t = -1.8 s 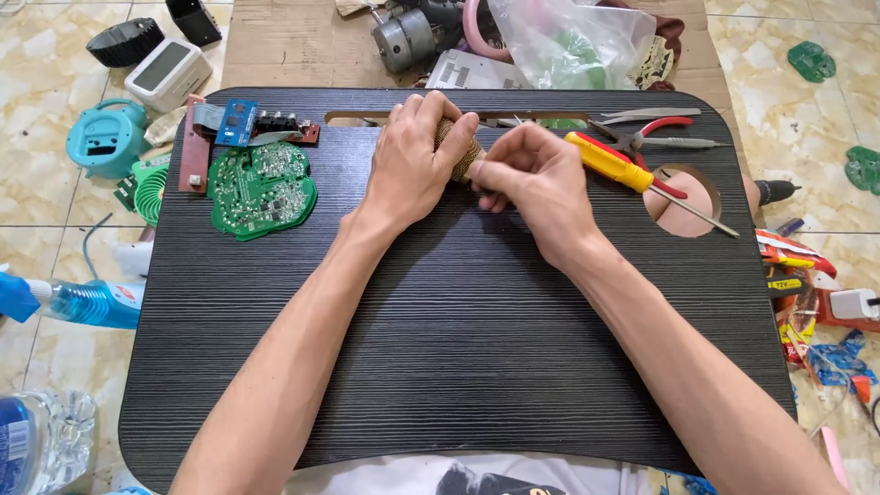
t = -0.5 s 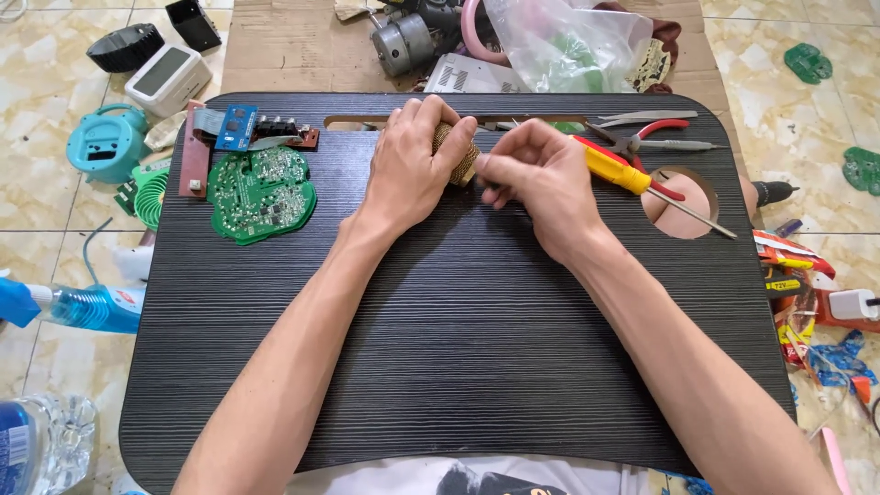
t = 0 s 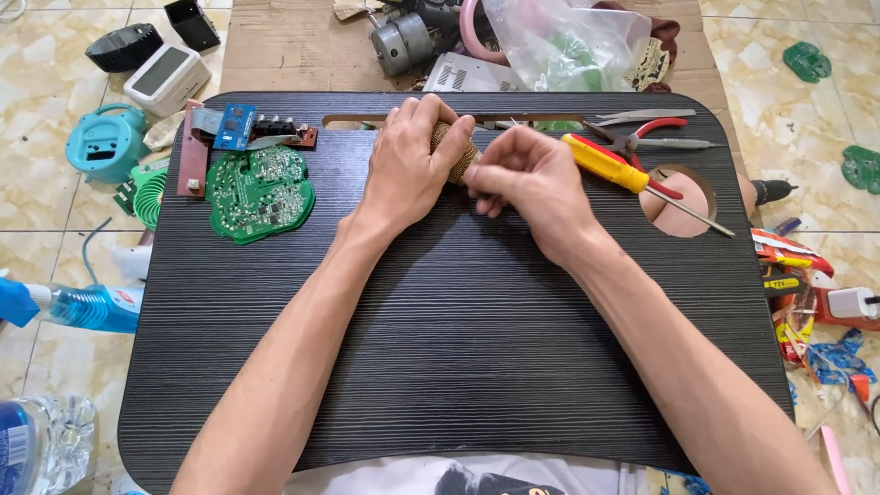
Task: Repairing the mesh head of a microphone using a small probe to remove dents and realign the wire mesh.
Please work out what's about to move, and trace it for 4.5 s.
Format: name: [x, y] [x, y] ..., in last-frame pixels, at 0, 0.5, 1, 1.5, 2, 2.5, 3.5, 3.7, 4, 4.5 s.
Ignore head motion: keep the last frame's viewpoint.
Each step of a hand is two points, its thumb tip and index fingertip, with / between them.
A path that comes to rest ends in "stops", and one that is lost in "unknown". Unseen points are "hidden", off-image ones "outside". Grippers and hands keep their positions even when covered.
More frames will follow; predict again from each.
right hand: [468, 175]/[481, 164] [474, 164]/[486, 160] [480, 156]/[493, 151] [486, 152]/[497, 146] [478, 161]/[491, 154] [469, 175]/[480, 165] [476, 161]/[491, 157] [468, 167]/[483, 161] [483, 154]/[498, 149] [482, 156]/[495, 152]

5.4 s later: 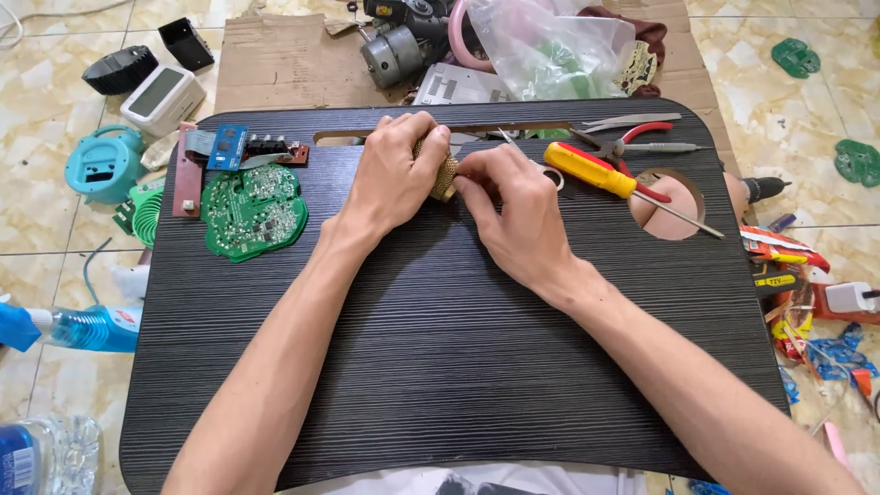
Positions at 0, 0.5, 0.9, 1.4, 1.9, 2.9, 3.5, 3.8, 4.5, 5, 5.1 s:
right hand: [463, 175]/[457, 168] [452, 185]/[449, 183] [460, 180]/[451, 173] [455, 184]/[451, 175] [456, 181]/[457, 178] [458, 180]/[456, 179] [449, 189]/[449, 187] [449, 189]/[449, 187] [451, 188]/[451, 188] [449, 196]/[447, 194] [459, 182]/[457, 178]

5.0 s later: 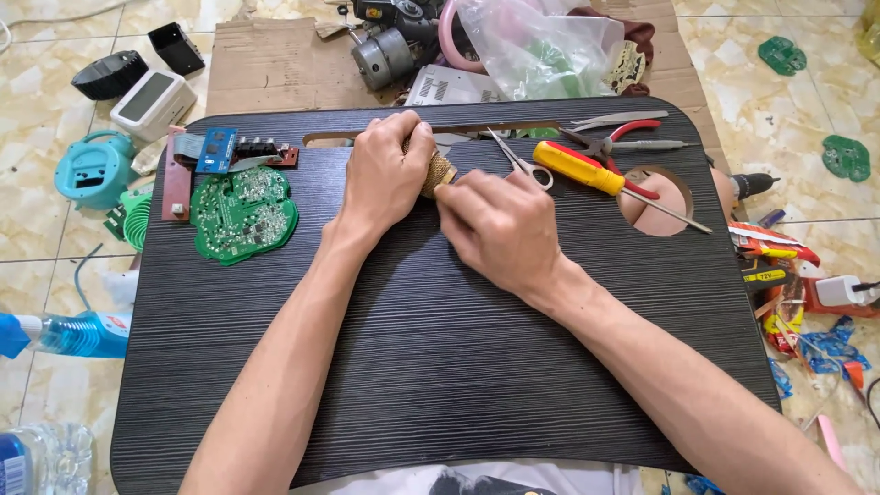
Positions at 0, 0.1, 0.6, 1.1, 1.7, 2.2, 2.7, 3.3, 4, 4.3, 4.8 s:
left hand: [424, 126]/[425, 154] [424, 125]/[425, 154] [421, 126]/[423, 155] [424, 124]/[423, 155] [424, 126]/[424, 154] [423, 124]/[422, 153] [423, 124]/[422, 152] [423, 127]/[424, 155] [408, 126]/[421, 125] [452, 195]/[450, 124] [464, 192]/[431, 123]
right hand: [441, 197]/[438, 194] [450, 182]/[448, 179] [439, 192]/[440, 187] [447, 182]/[448, 179] [442, 193]/[440, 190] [437, 196]/[435, 197] [438, 195]/[436, 195] [445, 184]/[445, 183] [462, 184]/[461, 174] [466, 175]/[460, 171] [469, 162]/[468, 157]

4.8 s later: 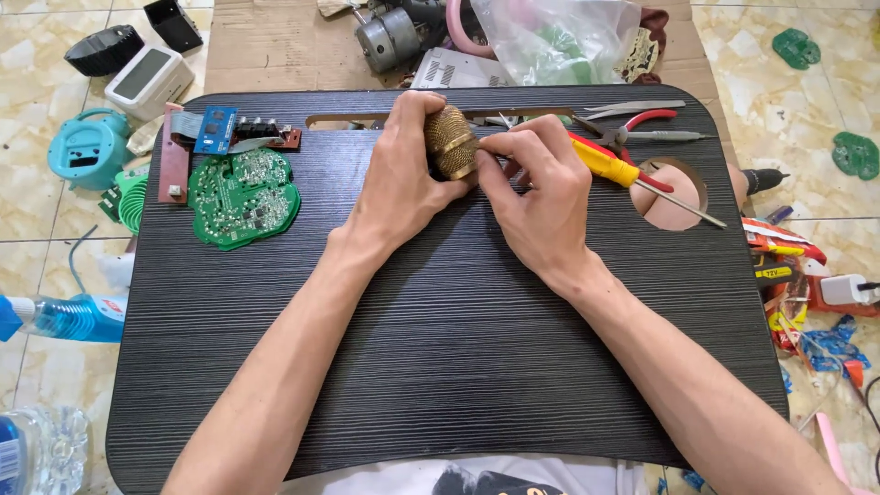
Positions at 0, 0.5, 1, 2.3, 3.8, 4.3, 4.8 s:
gold mesh microphone head: [451, 143] [450, 157] [451, 157] [452, 161] [452, 153] stops
left hand: [474, 182]/[443, 108] [471, 188]/[454, 131] [477, 190]/[458, 130] [471, 193]/[461, 131] [451, 186]/[460, 130] [454, 185]/[459, 129] [461, 187]/[463, 125]
right hand: [482, 150]/[482, 144] [463, 168]/[457, 157] [465, 169]/[455, 158] [476, 161]/[465, 151] [458, 184]/[445, 173] [460, 183]/[444, 171] [458, 177]/[445, 164]

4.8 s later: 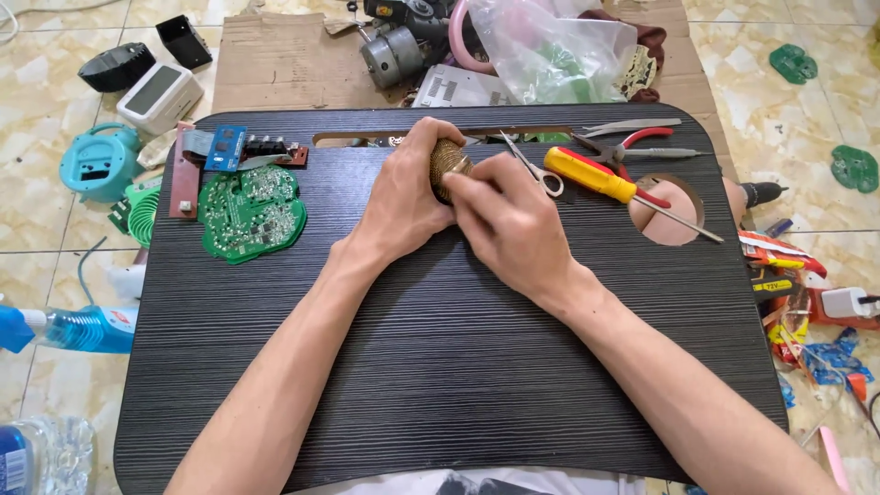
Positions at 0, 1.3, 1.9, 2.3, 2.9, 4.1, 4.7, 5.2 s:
right hand: [458, 190]/[445, 178] [473, 172]/[465, 160] [467, 171]/[457, 160] [460, 181]/[449, 171] [473, 173]/[458, 163] [470, 172]/[458, 158] [457, 190]/[444, 177] [453, 190]/[441, 178]

